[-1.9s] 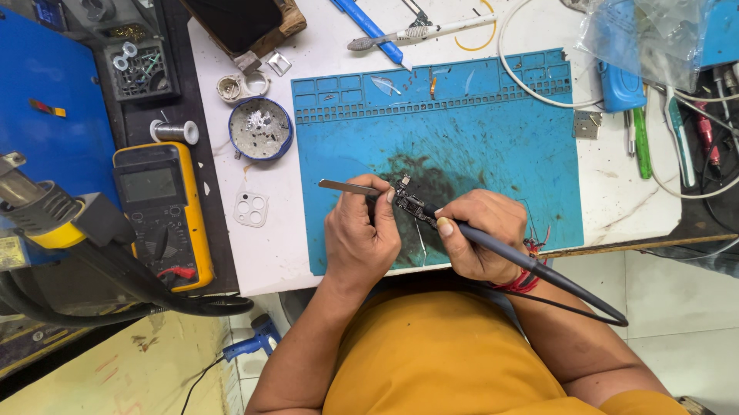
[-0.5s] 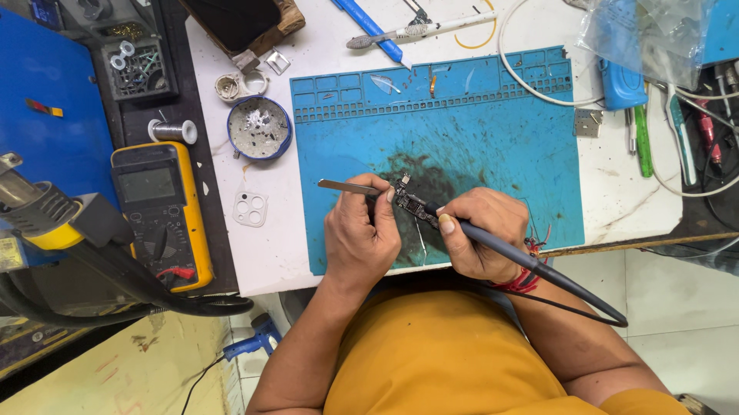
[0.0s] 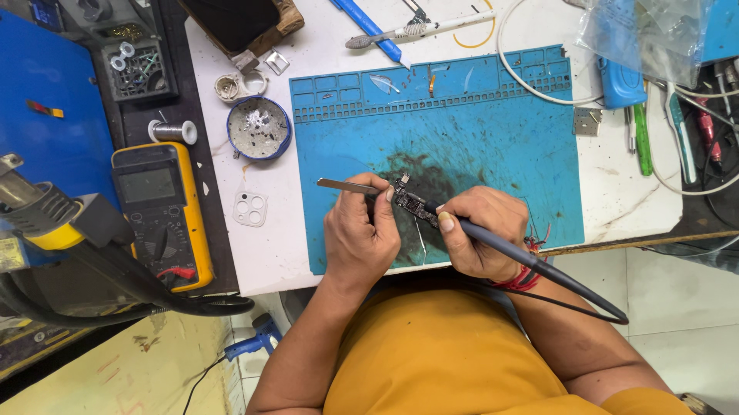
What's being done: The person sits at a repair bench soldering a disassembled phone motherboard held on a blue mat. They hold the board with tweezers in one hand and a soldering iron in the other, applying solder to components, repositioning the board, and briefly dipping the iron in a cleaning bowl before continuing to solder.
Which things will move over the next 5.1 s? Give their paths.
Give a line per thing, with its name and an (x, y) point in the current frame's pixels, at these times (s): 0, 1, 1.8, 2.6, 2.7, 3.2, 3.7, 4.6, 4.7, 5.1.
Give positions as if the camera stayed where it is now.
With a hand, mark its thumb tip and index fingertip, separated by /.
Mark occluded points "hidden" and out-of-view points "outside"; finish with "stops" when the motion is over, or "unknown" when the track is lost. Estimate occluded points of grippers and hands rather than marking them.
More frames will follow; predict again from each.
dark soldering iron: (488, 237) (484, 239) (489, 234) (503, 233) (501, 231) stops
right hand: (443, 209)/(447, 213) (441, 213)/(444, 213) (446, 208)/(453, 197) (454, 207)/(460, 199) (454, 205)/(460, 202) (449, 202)/(452, 202) stops

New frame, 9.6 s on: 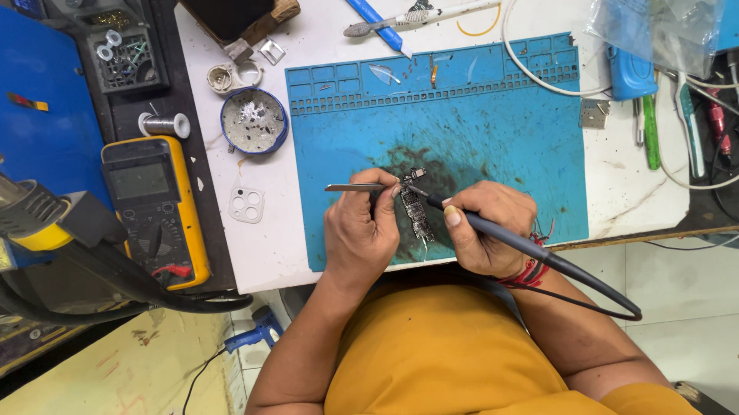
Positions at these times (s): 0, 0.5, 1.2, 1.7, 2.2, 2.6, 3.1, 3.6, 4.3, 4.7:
dark soldering iron: (498, 232) (498, 233) (497, 232) (495, 233) (497, 232) (497, 235) (495, 235) (437, 197) (457, 202) (511, 223)
metal tweezers: (363, 188) (362, 187) (362, 187) (361, 186) (361, 187) (360, 187) (360, 186) (357, 185) (347, 194) (361, 199)
phone motherboard: (413, 206) (414, 206) (414, 206) (413, 206) (414, 207) (414, 207) (415, 207) (413, 202) (404, 185) (406, 186)
right hand: (449, 204)/(455, 207) (450, 205)/(456, 207) (450, 205)/(455, 208) (449, 206)/(454, 209) (448, 205)/(454, 207) (447, 208)/(453, 210) (448, 208)/(454, 212) (434, 197)/(416, 170) (428, 192)/(446, 161) (460, 194)/(465, 189)

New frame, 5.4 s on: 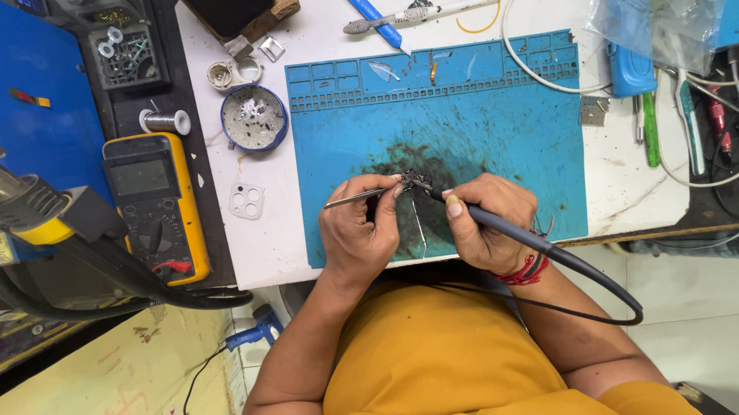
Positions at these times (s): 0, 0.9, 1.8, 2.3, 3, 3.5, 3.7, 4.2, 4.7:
dark soldering iron: (499, 224) (500, 226) (496, 227) (494, 227) (491, 229) (490, 231) (489, 231) (510, 238) (491, 232)

